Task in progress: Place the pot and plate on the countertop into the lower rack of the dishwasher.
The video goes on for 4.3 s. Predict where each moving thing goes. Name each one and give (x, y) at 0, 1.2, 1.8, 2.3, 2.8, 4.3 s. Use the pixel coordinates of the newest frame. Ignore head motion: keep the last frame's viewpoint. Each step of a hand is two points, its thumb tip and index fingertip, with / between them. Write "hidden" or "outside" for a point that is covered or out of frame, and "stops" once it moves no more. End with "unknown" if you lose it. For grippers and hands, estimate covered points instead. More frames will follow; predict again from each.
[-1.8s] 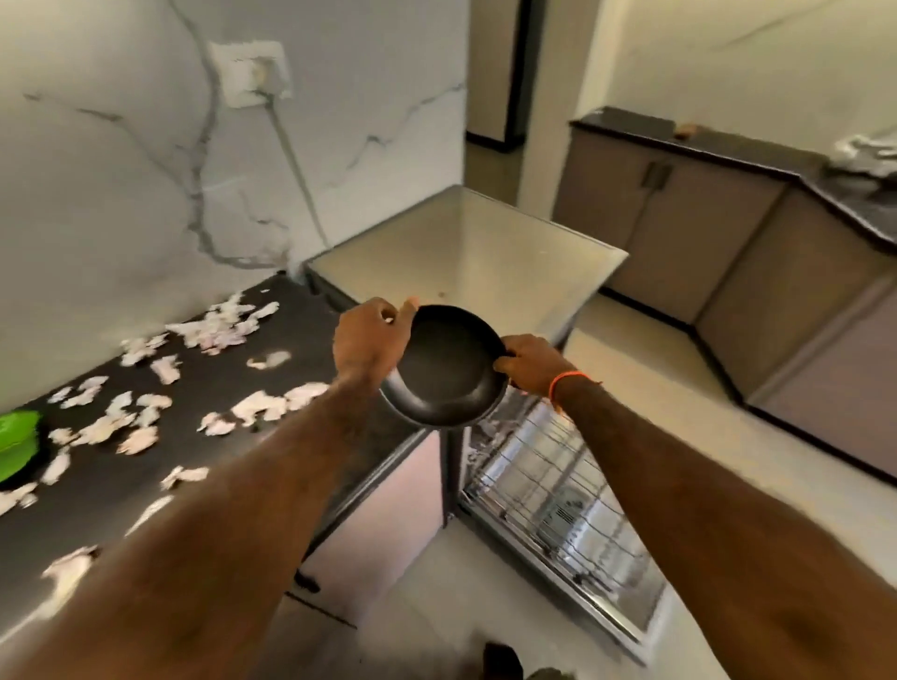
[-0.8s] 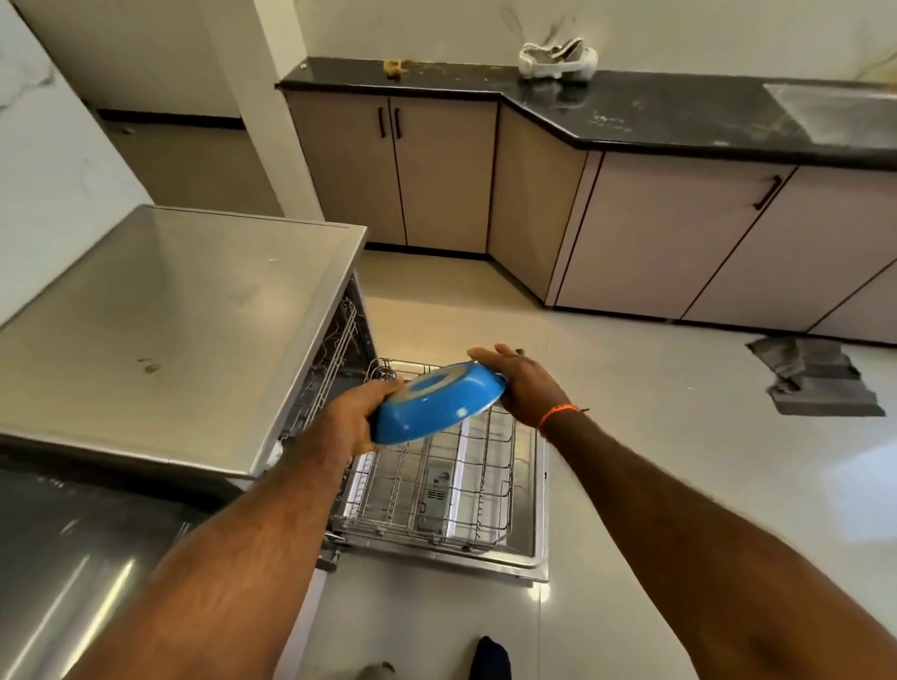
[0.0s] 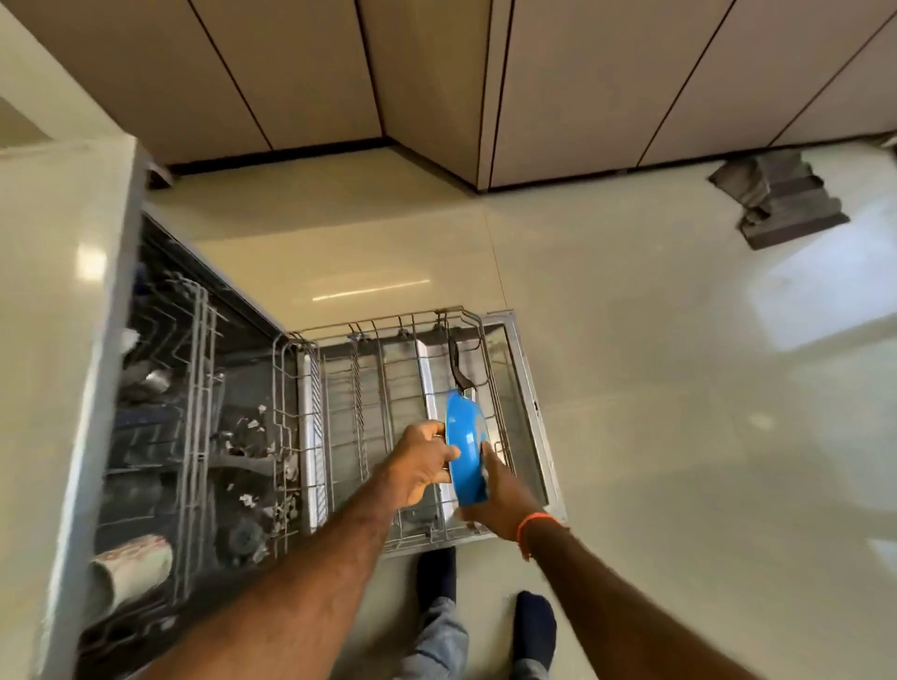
blue frying pan: (465, 449) (486, 479) (490, 479) (487, 472) stops
left hand: (455, 460)/(456, 439) (476, 491)/(477, 468) (488, 477)/(479, 460) (453, 461)/(427, 449) outside/(225, 669) unknown
right hand: (455, 516)/(480, 445) (471, 510)/(481, 477) (488, 498)/(493, 465) (494, 484)/(490, 441) (377, 633)/(332, 580) unknown

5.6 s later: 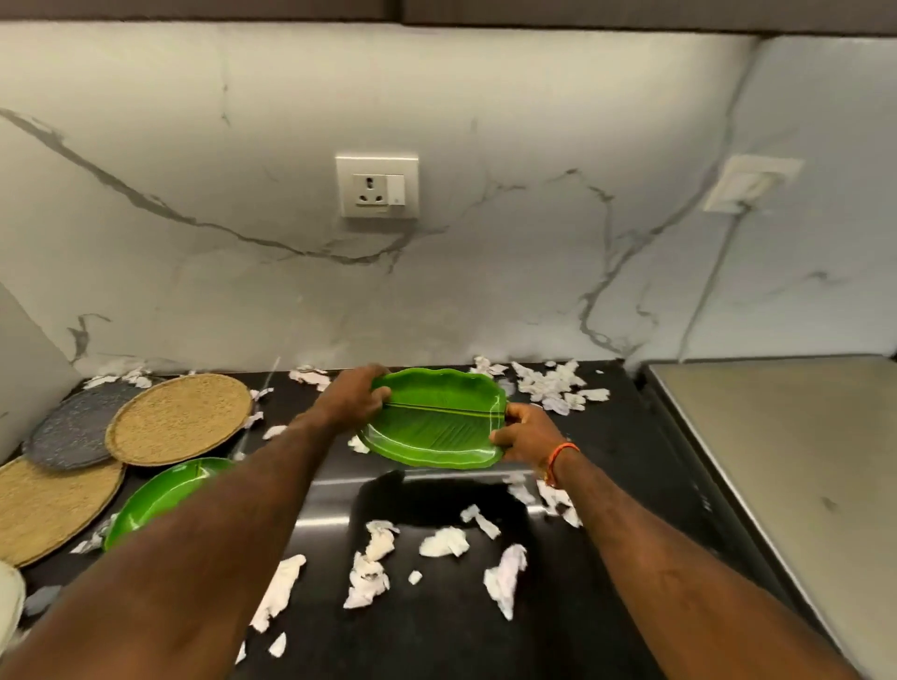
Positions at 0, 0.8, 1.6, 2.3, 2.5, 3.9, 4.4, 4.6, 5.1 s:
green leaf-shaped plate: (436, 418) outside outside outside outside outside outside outside outside
left hand: (383, 395)/(385, 384) outside outside outside outside outside outside outside outside
right hand: (499, 448)/(486, 429) outside outside outside outside outside outside outside outside

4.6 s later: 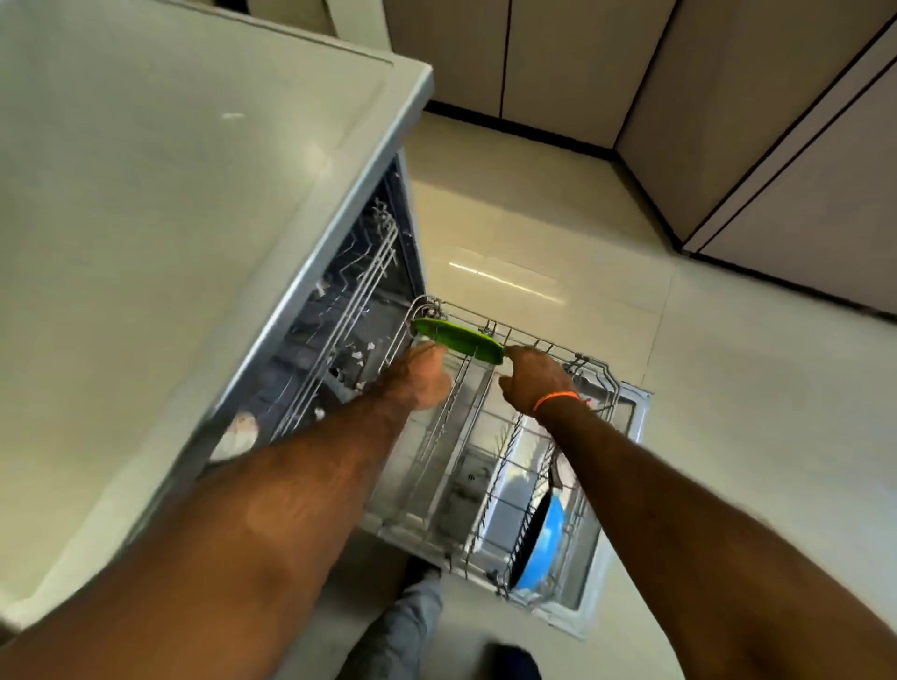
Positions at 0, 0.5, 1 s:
left hand: (445, 377)/(441, 348) outside/(223, 617) outside
right hand: (504, 377)/(507, 356) (311, 605)/(314, 547) outside

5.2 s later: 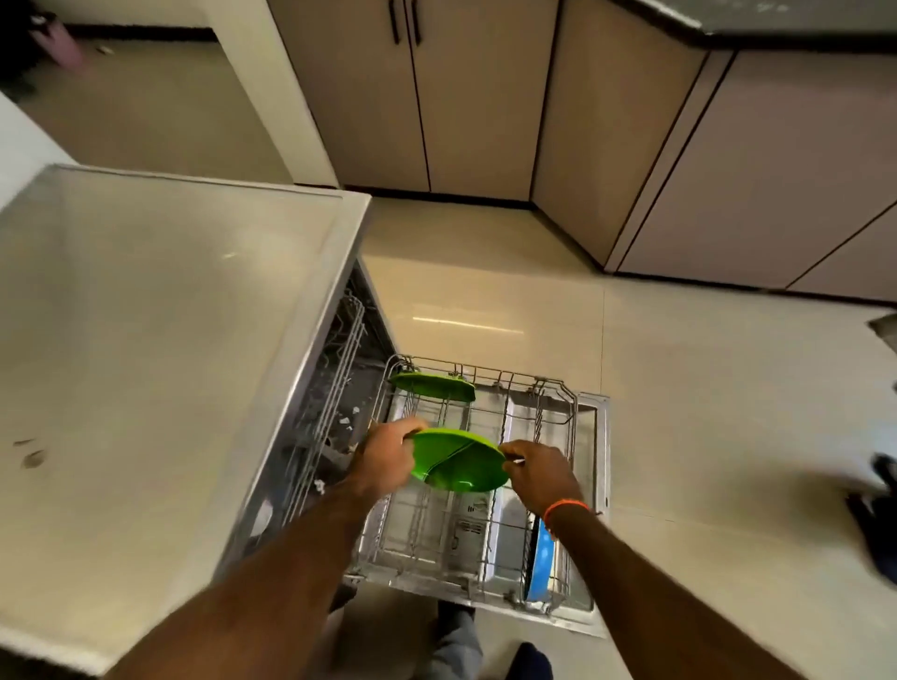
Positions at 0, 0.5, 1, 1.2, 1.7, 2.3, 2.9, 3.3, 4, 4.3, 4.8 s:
round green plate: (457, 460) (442, 385) (430, 397) (428, 397) (423, 407) stops
left hand: (405, 446)/(432, 436) (407, 382)/(420, 365) (398, 396)/(405, 378) (396, 403)/(394, 375) (404, 458)/(393, 439) outside unknown
right hand: (508, 466)/(496, 454) (474, 393)/(467, 390) (457, 406)/(456, 404) (456, 405)/(459, 400) (453, 452)/(450, 433) outside unknown

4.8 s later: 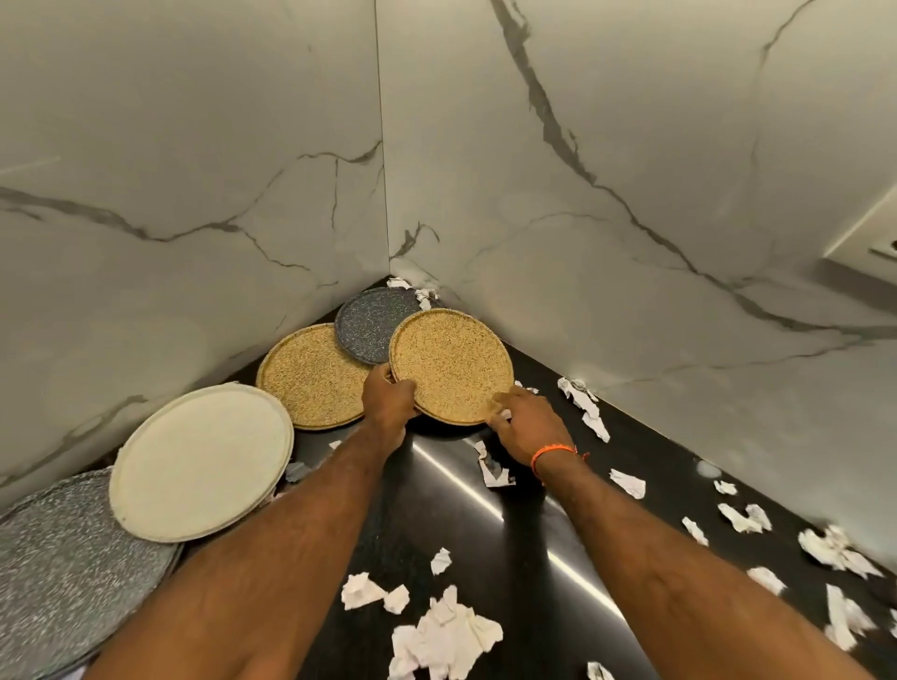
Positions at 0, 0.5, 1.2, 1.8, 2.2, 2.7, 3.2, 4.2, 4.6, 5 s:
tan speckled plate: (451, 366) (522, 527) outside hidden hidden hidden outside outside outside outside
left hand: (413, 391)/(405, 370) (450, 515)/(457, 486) outside unknown
right hand: (491, 416)/(494, 399) (617, 538)/(619, 486) outside unknown

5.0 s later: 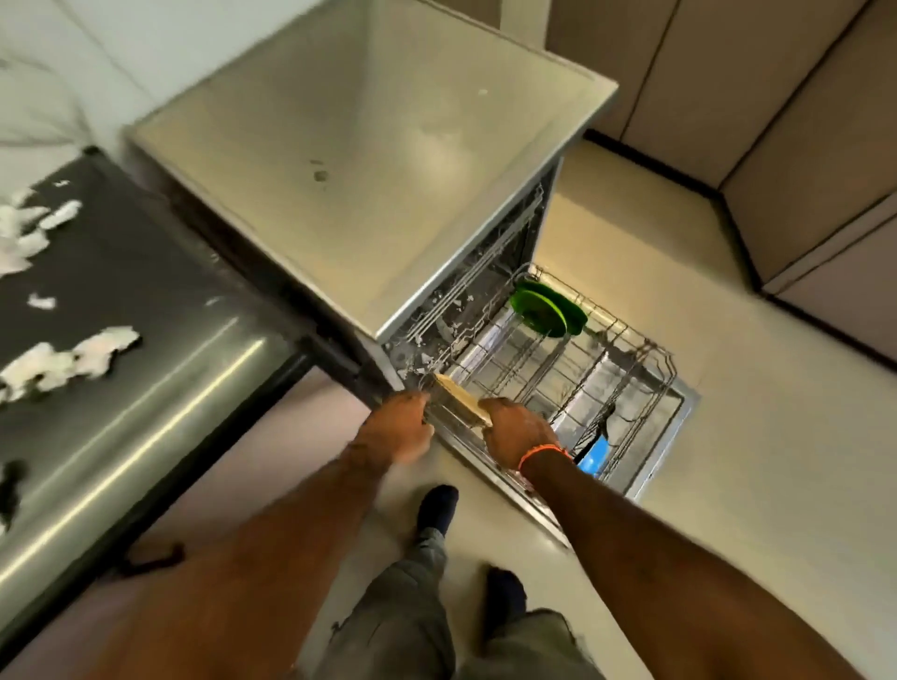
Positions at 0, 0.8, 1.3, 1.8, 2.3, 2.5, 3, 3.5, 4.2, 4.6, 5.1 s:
round white plate: outside outside outside outside outside outside outside outside (428, 321) (512, 379) (475, 395)
left hand: (428, 425)/(426, 395) outside outside outside outside outside outside outside (334, 344)/(371, 290) (488, 362)/(494, 370) (461, 393)/(472, 391)
right hand: (489, 428)/(485, 406) outside outside outside outside outside outside outside (468, 391)/(438, 340) (548, 403)/(541, 390) (504, 416)/(498, 407)

